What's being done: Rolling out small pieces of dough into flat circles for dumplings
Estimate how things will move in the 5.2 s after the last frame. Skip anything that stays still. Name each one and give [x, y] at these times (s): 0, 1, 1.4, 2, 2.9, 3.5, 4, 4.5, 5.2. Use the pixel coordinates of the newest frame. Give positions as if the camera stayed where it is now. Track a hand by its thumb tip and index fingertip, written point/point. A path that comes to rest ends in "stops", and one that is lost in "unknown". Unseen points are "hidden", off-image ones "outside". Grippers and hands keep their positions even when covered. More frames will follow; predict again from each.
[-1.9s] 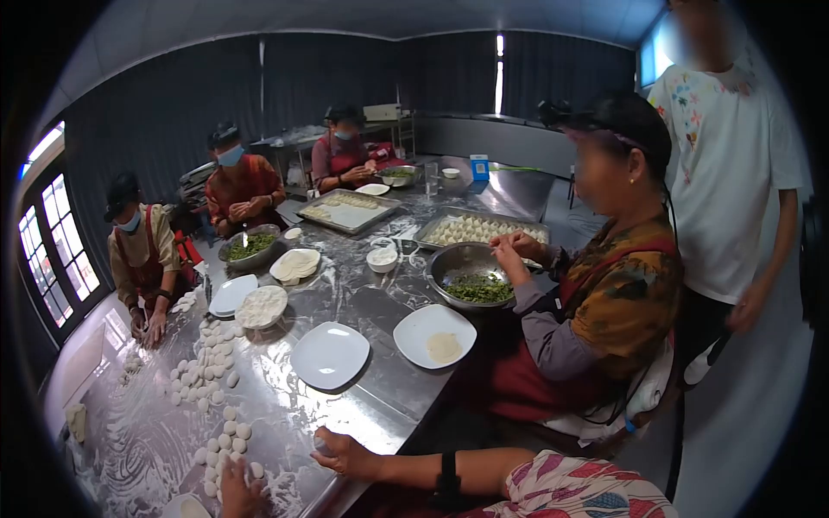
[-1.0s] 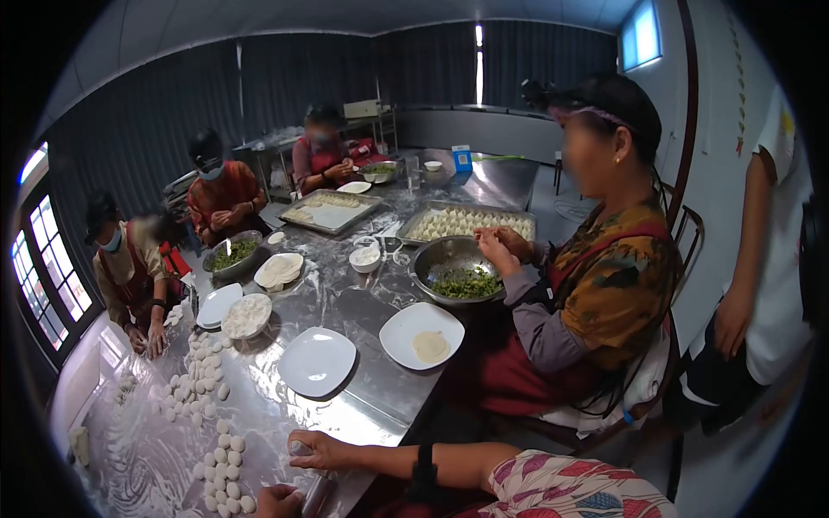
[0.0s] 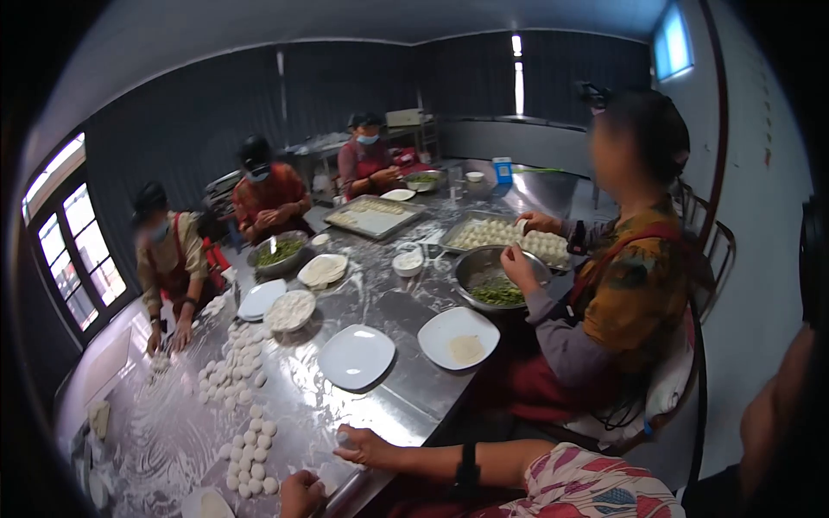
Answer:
steel rolling pin with upright handle: [339, 493] [331, 498] [332, 496] [331, 499] [335, 501] [336, 508] [334, 503] [333, 504] [318, 487]
flattened dough round: hidden [326, 482] [323, 483] [323, 484] [324, 480] [319, 473] [318, 466] [324, 477] [316, 472]
left hand: [322, 486]/[317, 482] [320, 481]/[317, 478] [319, 482]/[315, 478] [318, 483]/[315, 478] [313, 478]/[313, 476] [313, 467]/[310, 465] [314, 466]/[307, 465] [317, 479]/[315, 477] [317, 472]/[312, 472]
right hand: [335, 452]/[334, 431] [332, 449]/[340, 441] [331, 446]/[341, 443] [329, 448]/[339, 444] [337, 450]/[344, 443] [346, 457]/[356, 452] [339, 453]/[348, 445] [338, 449]/[344, 441] [306, 433]/[314, 423]

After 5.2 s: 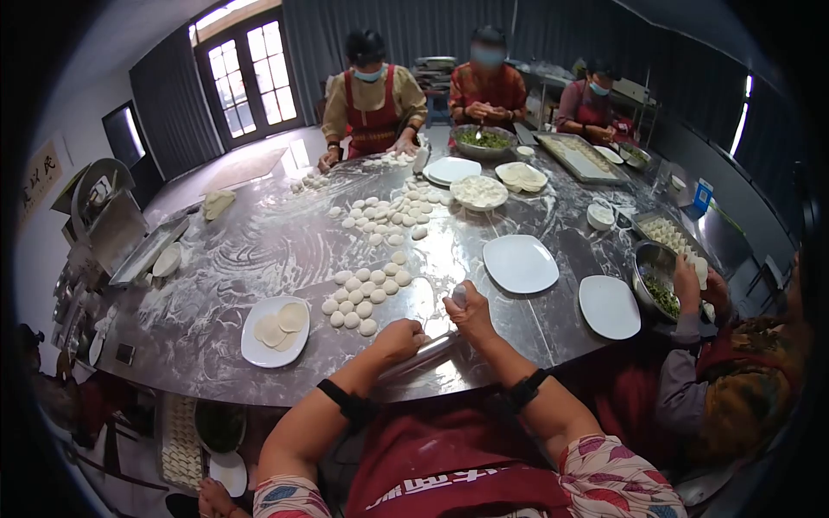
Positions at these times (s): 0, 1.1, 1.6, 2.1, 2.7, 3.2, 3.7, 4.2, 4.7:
steel rolling pin with upright handle: [417, 355] [422, 373] [422, 378] [421, 378] [413, 365] [414, 364] [415, 360] [411, 356] [420, 378]
right hand: [447, 300]/[459, 296] [467, 329]/[476, 327] [469, 337]/[478, 334] [469, 333]/[479, 331] [457, 311]/[466, 306] [455, 309]/[466, 308] [450, 302]/[461, 300] [443, 294]/[454, 291] [470, 330]/[476, 329]

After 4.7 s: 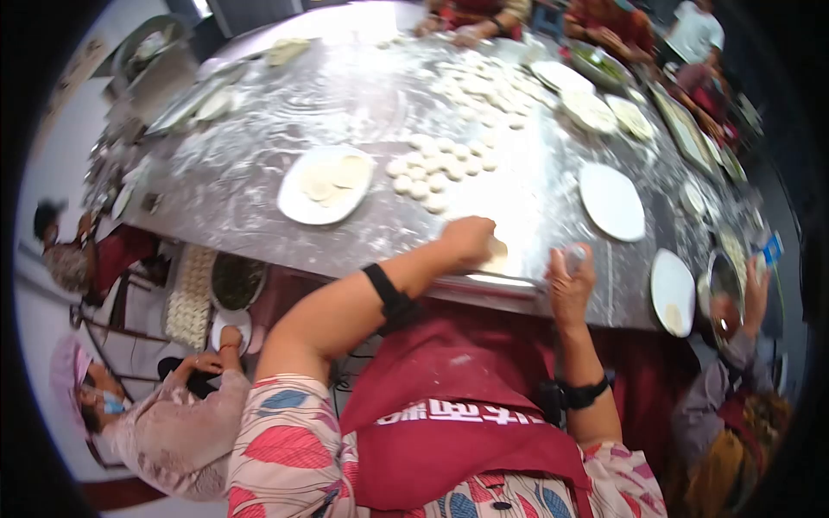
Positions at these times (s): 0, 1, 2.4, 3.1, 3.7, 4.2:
steel rolling pin with upright handle: [482, 284] [472, 280] [479, 265] [478, 275] [477, 259] [478, 281]
flattened dough round: [492, 255] [327, 187] stops
small white dough piece: [435, 203] [439, 190] [496, 252] [492, 252] [497, 246] [489, 229]
left hand: [488, 256]/[487, 238] [437, 205]/[442, 194] [488, 247]/[485, 240] [488, 238]/[484, 235] [489, 244]/[484, 240] [482, 223]/[481, 220]
right hand: [556, 250]/[564, 252] [554, 250]/[561, 254] [547, 220]/[558, 220] [551, 238]/[559, 239] [542, 209]/[553, 208] [553, 250]/[563, 254]

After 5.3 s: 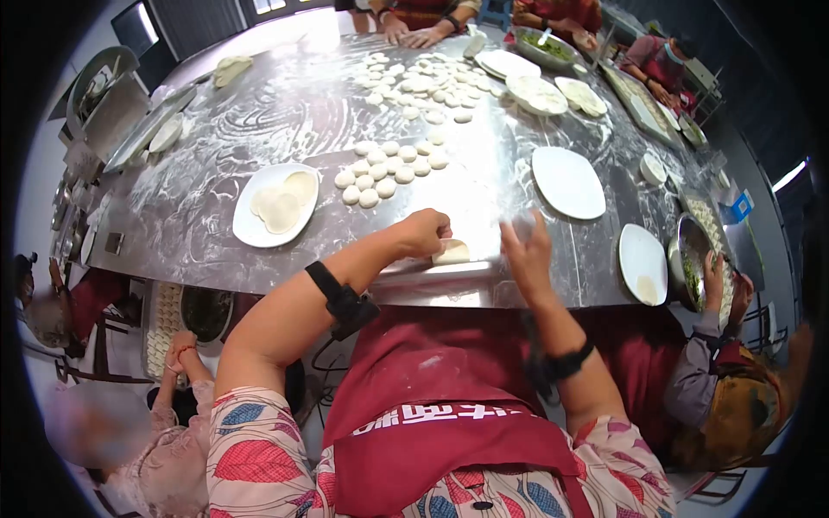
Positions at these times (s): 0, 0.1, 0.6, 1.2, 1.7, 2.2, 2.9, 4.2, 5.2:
steel rolling pin with upright handle: [435, 271] [434, 258] [435, 257] [438, 261] [439, 267] [440, 271] [438, 291] [434, 287] [439, 254]
small white dough piece: [451, 253] [453, 239] [459, 235] [463, 241] [460, 246] [452, 251] [449, 256] [285, 202] [285, 202]
small white dough piece: [351, 194] [351, 194] [351, 194] [351, 194] [351, 194] [351, 194] [351, 194] [353, 195] [450, 235]
left hand: [446, 250]/[440, 244] [448, 238]/[446, 234] [450, 233]/[449, 229] [457, 236]/[452, 234] [454, 243]/[450, 237] [448, 237]/[447, 235] [449, 256]/[443, 237] [371, 204]/[358, 190] [449, 238]/[446, 234]
right hand: [505, 225]/[516, 225] [491, 195]/[503, 193] [489, 192]/[504, 191] [495, 206]/[508, 205] [501, 216]/[513, 215] [505, 224]/[515, 220] [514, 251]/[524, 251] [510, 248]/[524, 250] [491, 197]/[503, 193]

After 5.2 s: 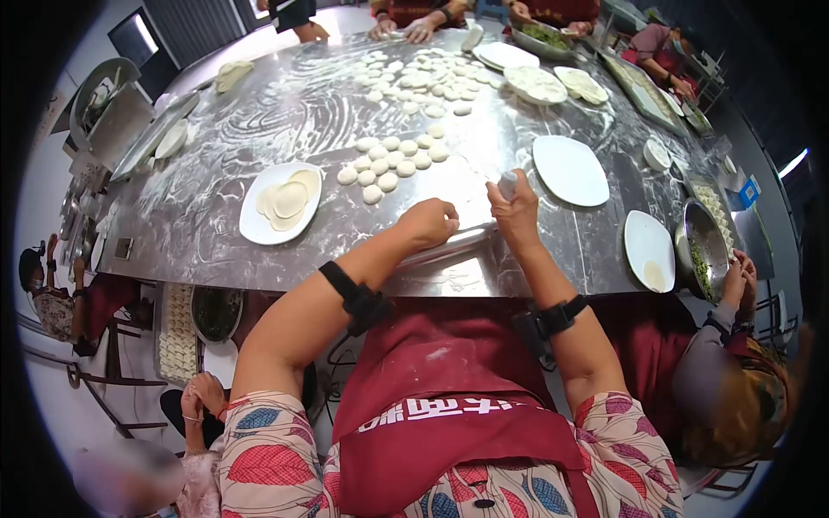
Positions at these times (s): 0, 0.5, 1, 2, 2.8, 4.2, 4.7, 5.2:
steel rolling pin with upright handle: [440, 245] [436, 252] [436, 282] [441, 266] [437, 270] [442, 275] [447, 282] [440, 247]
small white dough piece: [452, 225] [451, 235] [417, 234] [449, 240] [439, 238] [453, 246] [455, 232] [458, 229]
left hand: [451, 228]/[447, 225] [444, 232]/[444, 224] [411, 228]/[407, 224] [446, 231]/[443, 227] [428, 233]/[424, 234] [449, 230]/[448, 230] [452, 224]/[451, 219] [454, 227]/[450, 224]
right hand: [490, 186]/[502, 182] [496, 196]/[508, 193] [512, 251]/[523, 252] [507, 219]/[517, 215] [507, 220]/[518, 221] [510, 226]/[522, 225] [513, 249]/[525, 250] [491, 189]/[505, 187]

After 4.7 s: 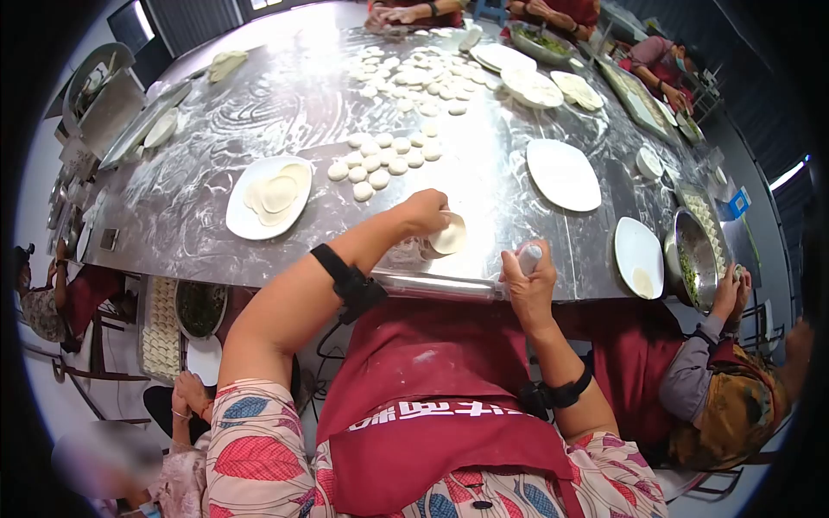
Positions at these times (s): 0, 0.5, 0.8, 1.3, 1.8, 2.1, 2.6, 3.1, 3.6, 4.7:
steel rolling pin with upright handle: [438, 284] [431, 247] [426, 258] [430, 282] [416, 280] [422, 278] [433, 277] [434, 264] [431, 265] [429, 251]
small white dough piece: [447, 233] [450, 230] [440, 238] [437, 253] [269, 195] stops
small white dough piece: [363, 190] [363, 190] [363, 190] [363, 190] [363, 190] [362, 192] [436, 237] [434, 239] [443, 247] [443, 231]
left hand: [444, 224]/[443, 220] [446, 228]/[442, 224] [434, 229]/[430, 227] [436, 245]/[432, 234] [268, 161]/[260, 163] [367, 191]/[353, 184] [442, 232]/[437, 225] [432, 232]/[428, 232] [434, 237]/[432, 236] [442, 230]/[439, 226]
right hand: [506, 252]/[518, 253] [486, 190]/[499, 189] [493, 207]/[505, 207] [505, 241]/[514, 246] [506, 238]/[515, 244] [505, 238]/[516, 241] [504, 235]/[516, 239] [497, 215]/[509, 213] [500, 219]/[511, 216] [489, 191]/[502, 187]

